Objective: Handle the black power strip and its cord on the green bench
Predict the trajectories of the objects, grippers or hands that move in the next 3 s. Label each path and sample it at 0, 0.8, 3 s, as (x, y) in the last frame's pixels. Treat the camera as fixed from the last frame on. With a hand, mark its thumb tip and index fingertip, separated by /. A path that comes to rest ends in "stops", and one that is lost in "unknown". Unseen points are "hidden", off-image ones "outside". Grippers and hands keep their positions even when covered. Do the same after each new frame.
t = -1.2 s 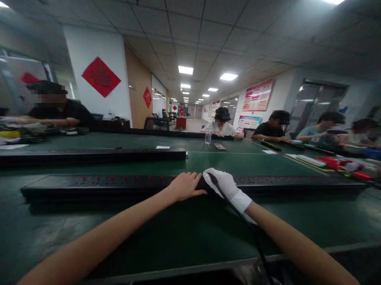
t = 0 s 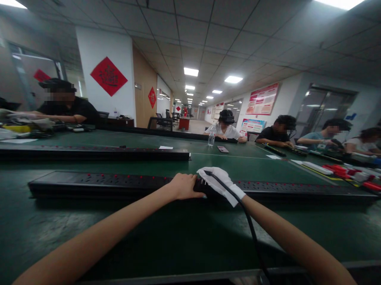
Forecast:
black cord with plug: (209, 174) (208, 176) (206, 183)

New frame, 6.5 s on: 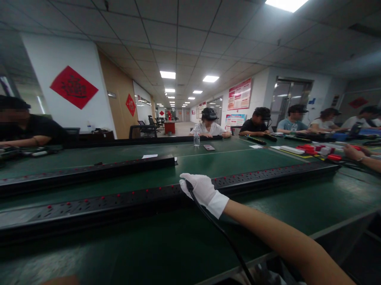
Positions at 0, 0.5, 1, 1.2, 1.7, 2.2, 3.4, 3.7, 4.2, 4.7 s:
black cord with plug: (190, 188) (190, 187) (190, 188) (190, 186) (190, 188) (204, 185) (195, 180) (194, 188) stops
right hand: (183, 182)/(181, 176) (183, 182)/(181, 176) (184, 184)/(182, 179) (183, 182)/(182, 177) (183, 182)/(185, 184) (197, 182)/(194, 181) (189, 179)/(187, 179) (187, 184)/(184, 176) stops

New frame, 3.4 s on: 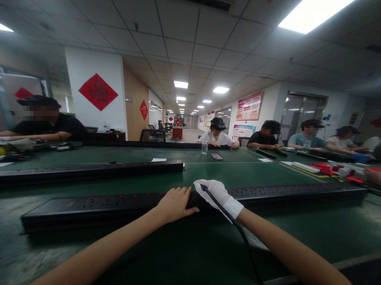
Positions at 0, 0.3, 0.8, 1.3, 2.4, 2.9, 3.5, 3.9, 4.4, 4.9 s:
black cord with plug: (204, 188) (204, 196) (204, 196) (204, 196) (203, 195) (202, 195) (202, 195) (202, 195) (203, 194) (204, 171)
left hand: (198, 208)/(192, 190) (198, 208)/(191, 192) (198, 209)/(192, 192) (198, 209)/(192, 193) (198, 209)/(196, 189) (197, 209)/(195, 190) (198, 209)/(196, 189) (198, 210)/(196, 189) (198, 210)/(197, 189) (197, 208)/(189, 178)
right hand: (199, 187)/(196, 186) (197, 192)/(194, 183) (197, 193)/(194, 185) (198, 192)/(194, 185) (197, 194)/(197, 187) (197, 195)/(196, 187) (197, 195)/(196, 188) (197, 196)/(196, 188) (197, 193)/(195, 184) (201, 174)/(199, 174)

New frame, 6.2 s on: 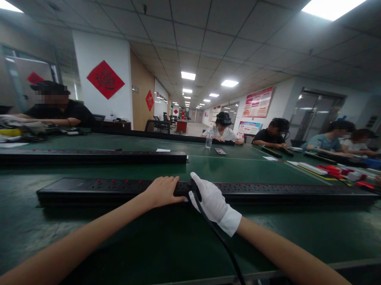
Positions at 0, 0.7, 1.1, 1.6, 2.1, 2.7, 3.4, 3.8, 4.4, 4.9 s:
long black power strip: (190, 192) (192, 192) (191, 191) (199, 190) (208, 191) (209, 192) (211, 192) (210, 192) (208, 191) (207, 192)
black cord with plug: (195, 188) (194, 186) (193, 186) (197, 185) (201, 185) (202, 186) (202, 185) (210, 170) (189, 172) (188, 180)
left hand: (187, 198)/(180, 180) (186, 198)/(179, 182) (187, 198)/(177, 185) (192, 196)/(181, 185) (197, 196)/(184, 185) (186, 197)/(177, 182) stops
right hand: (194, 193)/(193, 173) (190, 196)/(196, 181) (190, 196)/(198, 183) (193, 193)/(203, 185) (198, 185)/(199, 171) (198, 186)/(198, 173) (198, 185)/(198, 173) (205, 170)/(204, 160) (182, 177)/(190, 174) (186, 181)/(191, 177)

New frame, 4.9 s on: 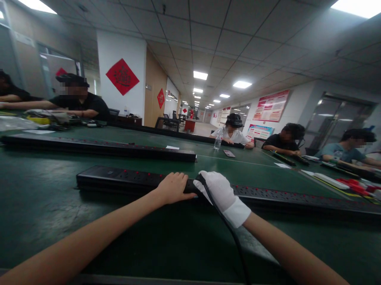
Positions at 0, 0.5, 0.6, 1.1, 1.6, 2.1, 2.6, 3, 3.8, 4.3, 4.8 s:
left hand: (197, 194)/(187, 181) (197, 194)/(188, 181) (197, 194)/(187, 181) (197, 194)/(188, 181) (197, 194)/(188, 181) (197, 194)/(195, 175) stops
right hand: (198, 179)/(203, 176) (199, 181)/(204, 177) (198, 181)/(205, 179) (198, 180)/(206, 177) (195, 181)/(199, 179) (200, 190)/(202, 172) (199, 189)/(201, 172) (199, 190)/(201, 172) (200, 190)/(201, 172) (194, 198)/(202, 172) (194, 199)/(201, 172)

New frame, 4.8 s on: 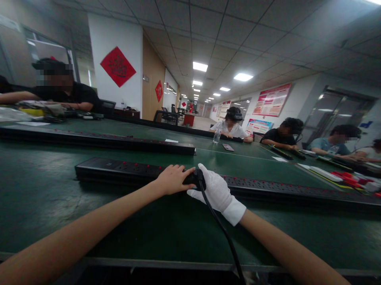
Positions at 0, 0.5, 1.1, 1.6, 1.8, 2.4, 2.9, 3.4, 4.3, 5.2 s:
left hand: (196, 186)/(195, 168) (196, 185)/(195, 168) (194, 182)/(195, 168) (189, 178)/(191, 170) stops

